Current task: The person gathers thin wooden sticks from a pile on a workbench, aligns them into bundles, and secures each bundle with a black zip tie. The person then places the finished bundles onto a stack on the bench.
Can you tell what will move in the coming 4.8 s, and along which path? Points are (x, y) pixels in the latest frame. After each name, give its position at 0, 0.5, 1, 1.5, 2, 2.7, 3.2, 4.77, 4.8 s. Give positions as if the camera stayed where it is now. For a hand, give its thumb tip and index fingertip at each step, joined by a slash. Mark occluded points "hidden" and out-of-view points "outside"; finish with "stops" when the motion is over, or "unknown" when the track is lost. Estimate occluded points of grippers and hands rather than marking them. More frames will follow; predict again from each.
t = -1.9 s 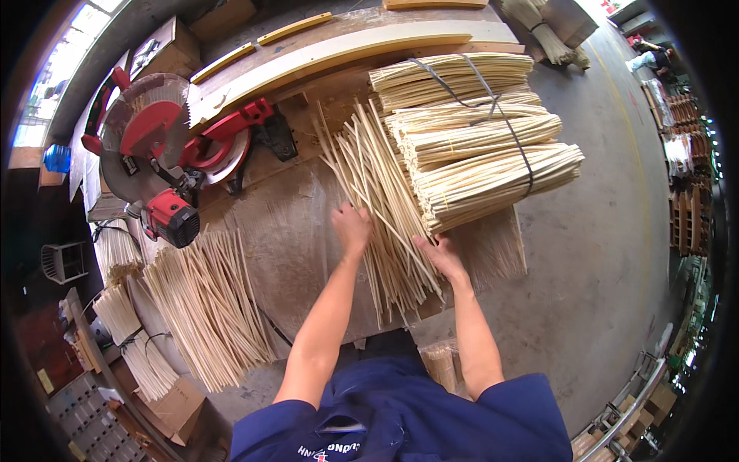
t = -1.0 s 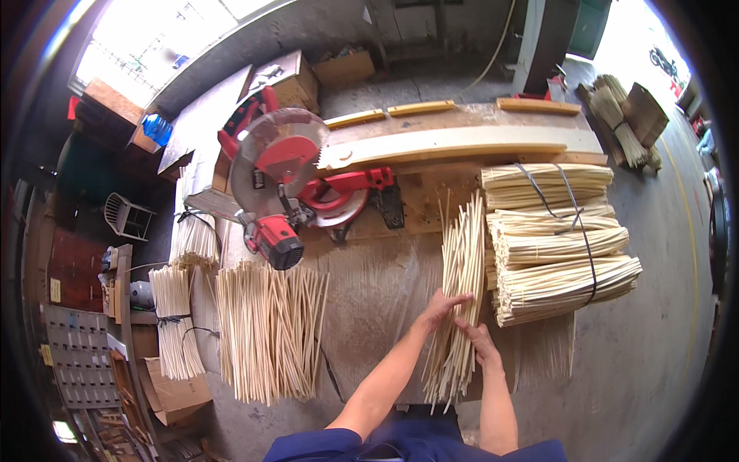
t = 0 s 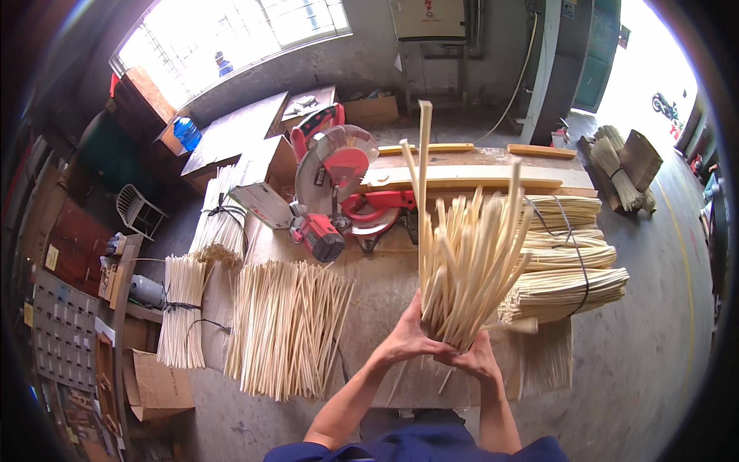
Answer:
handful of thin wooden sticks: (462, 283) (445, 335) (433, 314) (412, 295) (467, 335) (457, 288) (447, 330) (450, 355) (450, 354)
left hand: (452, 349)/(435, 283) (450, 379)/(434, 296) (442, 360)/(426, 295) (441, 337)/(438, 315) (484, 319)/(481, 319) (474, 342)/(462, 298) (454, 355)/(442, 301) (455, 375)/(442, 322) (455, 374)/(442, 322)
right hand: (435, 358)/(448, 314) (435, 372)/(458, 298) (421, 357)/(439, 293) (416, 337)/(435, 292) (463, 329)/(464, 319) (445, 342)/(468, 294) (430, 352)/(439, 318) (429, 377)/(443, 328) (430, 376)/(442, 330)

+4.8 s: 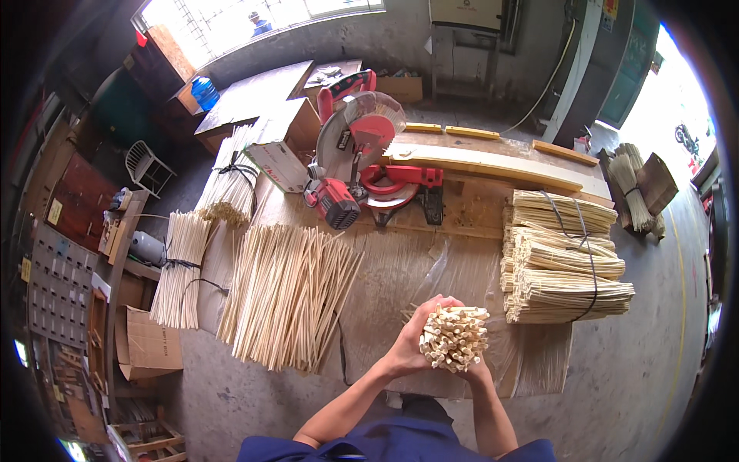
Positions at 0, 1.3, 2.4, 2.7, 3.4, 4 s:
handful of thin wooden sticks: (454, 336) (442, 301) (261, 282) (267, 281) hidden hidden
black tie strap: (343, 352) (343, 352) (343, 352) (343, 352) (335, 327) (244, 272)
left hand: (457, 358)/(451, 301) (425, 328)/(419, 277) (267, 265)/(251, 261) (279, 273)/(253, 253) (285, 278)/(254, 246) (292, 276)/(262, 246)
right hand: (429, 357)/(446, 310) (401, 329)/(411, 304) (252, 277)/(259, 275) (269, 287)/(277, 282) (332, 342)/(347, 345) (245, 276)/(245, 291)

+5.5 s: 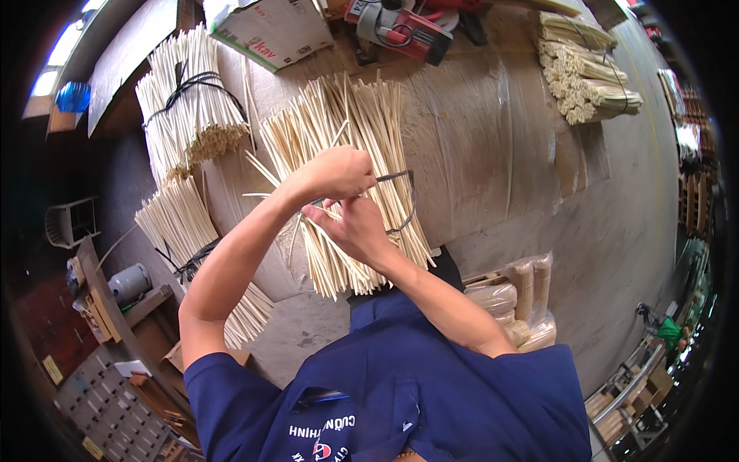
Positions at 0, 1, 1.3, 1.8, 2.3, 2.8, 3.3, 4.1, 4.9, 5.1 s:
large bundle of thin wooden sticks: (350, 185) (340, 190) (342, 195) (349, 190) (376, 175) (387, 162) (381, 170) (393, 171) (405, 165) (401, 166)
black tie strap: (390, 177) (345, 208) (343, 216) (356, 207) (367, 200) (399, 193) (394, 197) (404, 137) (429, 190) (420, 206)
left hand: (371, 182)/(354, 191) (317, 213)/(281, 205) (359, 199)/(299, 211) (357, 213)/(299, 198) (397, 216)/(347, 190) (397, 193)/(380, 163) (294, 161)/(289, 161) (358, 141)/(369, 139) (423, 164)/(419, 178) (415, 170)/(407, 187)
right hand: (323, 207)/(331, 200) (380, 175)/(389, 208) (386, 188)/(395, 221) (403, 176)/(413, 207) (399, 171)/(407, 193) (412, 176)/(419, 196) (424, 182)/(429, 205) (419, 173)/(439, 180) (436, 159)/(421, 145) (419, 185)/(414, 178)

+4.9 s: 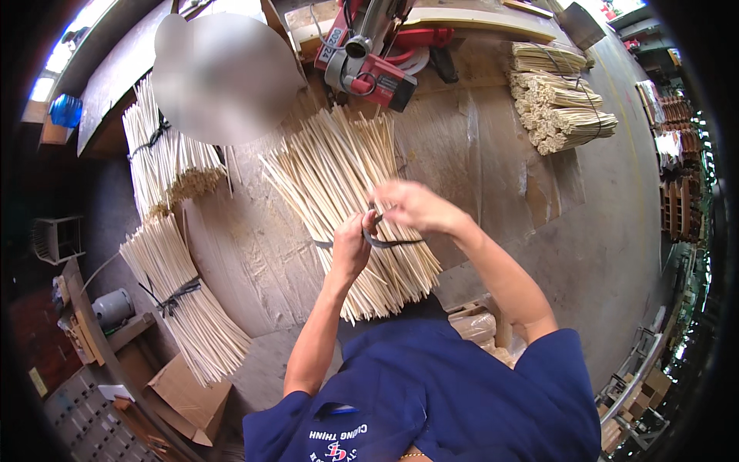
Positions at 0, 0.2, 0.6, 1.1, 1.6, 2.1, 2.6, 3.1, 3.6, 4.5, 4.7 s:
large bundle of thin wooden sticks: (356, 216) (352, 217) (350, 217) (347, 218) (354, 217) (346, 226) (344, 234) (335, 275) (346, 256) stops
black tie strap: (375, 240) (368, 257) (362, 263) (365, 227) (365, 224) (354, 238) (365, 275) (265, 182) (357, 258) (345, 267) (342, 271)
left hand: (373, 213)/(372, 225) (364, 220)/(360, 236) (359, 230)/(356, 238) (341, 211)/(344, 242) (254, 224)/(277, 250) (282, 229)/(296, 239) (290, 243)/(303, 247) (214, 252)/(241, 261) (340, 214)/(336, 226) (391, 246)/(387, 248) (390, 249)/(384, 249)
right hand: (384, 207)/(368, 196) (370, 233)/(366, 226) (365, 224)/(371, 217) (397, 228)/(412, 236) (413, 176)/(423, 197) (394, 193)/(395, 206) (397, 202)/(383, 209) (331, 144)/(310, 162) (354, 237)/(363, 233) (396, 226)/(397, 231) (396, 244)/(385, 237)

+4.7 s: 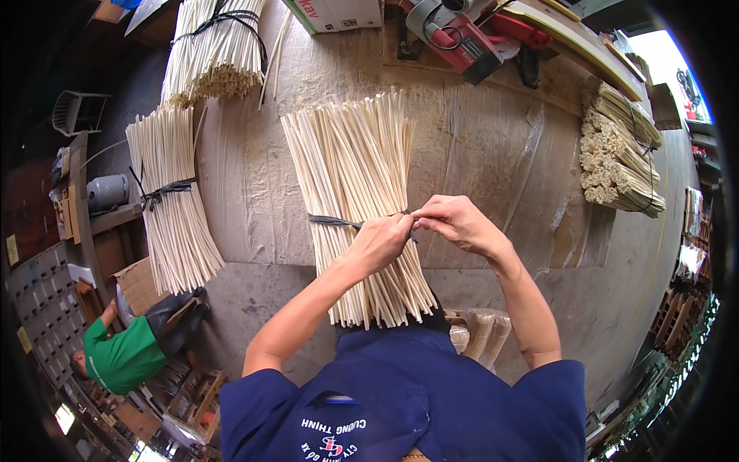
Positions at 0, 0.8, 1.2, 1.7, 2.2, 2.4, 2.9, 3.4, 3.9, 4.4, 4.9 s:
large bundle of thin wooden sticks: (359, 210) (369, 205) (377, 192) (389, 192) (384, 197) (387, 192) (386, 199) (390, 197) (378, 201) (388, 197) (388, 198)
black tie strap: (352, 224) (376, 227) (384, 195) (409, 193) (388, 193) (396, 184) (398, 192) (386, 197) (394, 201) (393, 196) (382, 198)
left hand: (413, 225)/(406, 222) (331, 207)/(337, 225) (360, 181)/(356, 185) (395, 173)/(396, 187) (388, 172)/(389, 178) (402, 185)/(392, 176) (389, 194)/(395, 190) (415, 213)/(419, 200) (388, 207)/(388, 201) (410, 211)/(411, 200) (425, 222)/(438, 216)
right hand: (423, 222)/(415, 210) (415, 233)/(414, 252) (424, 209)/(429, 225) (401, 234)/(406, 240) (398, 195)/(395, 192) (406, 184)/(401, 185) (400, 192)/(399, 187) (416, 205)/(409, 207) (396, 215)/(388, 204) (413, 182)/(412, 185) (421, 182)/(423, 185)

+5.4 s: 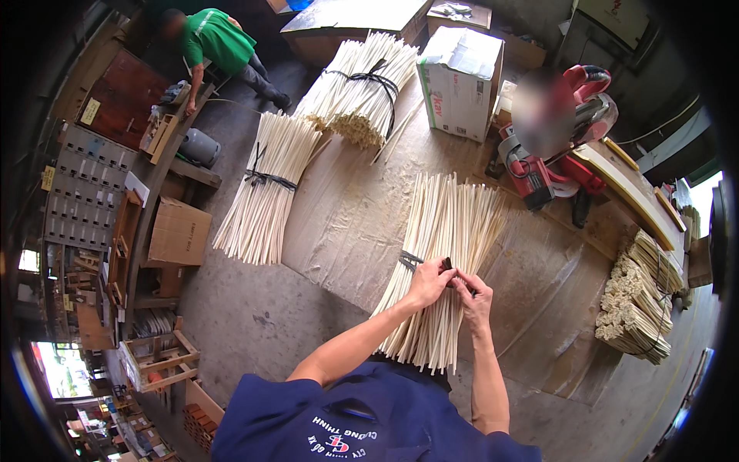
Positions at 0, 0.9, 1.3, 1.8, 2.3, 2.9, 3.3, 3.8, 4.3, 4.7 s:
large bundle of thin wooden sticks: (439, 269) (444, 276) (442, 272) (440, 272) (426, 267) (419, 260) (450, 269) (457, 263) (587, 267) (529, 315)
black tie strap: (418, 262) (443, 275) (439, 271) (441, 273) (425, 272) (404, 255) (463, 269) (467, 277) (516, 345) hidden
left hand: (454, 268)/(449, 265) (446, 294)/(462, 281) (451, 290)/(452, 285) (442, 294)/(436, 293) (414, 283)/(406, 293) (438, 254)/(438, 264) (443, 254)/(438, 260) (449, 263)/(450, 263) (511, 342)/(510, 333) (479, 330)/(494, 313)
right hand: (454, 279)/(458, 266) (451, 295)/(447, 291) (458, 281)/(455, 278) (465, 297)/(465, 299) (445, 287)/(450, 290) (454, 256)/(455, 274) (492, 258)/(492, 256) (501, 262)/(491, 259) (587, 340)/(587, 326) (519, 350)/(526, 341)

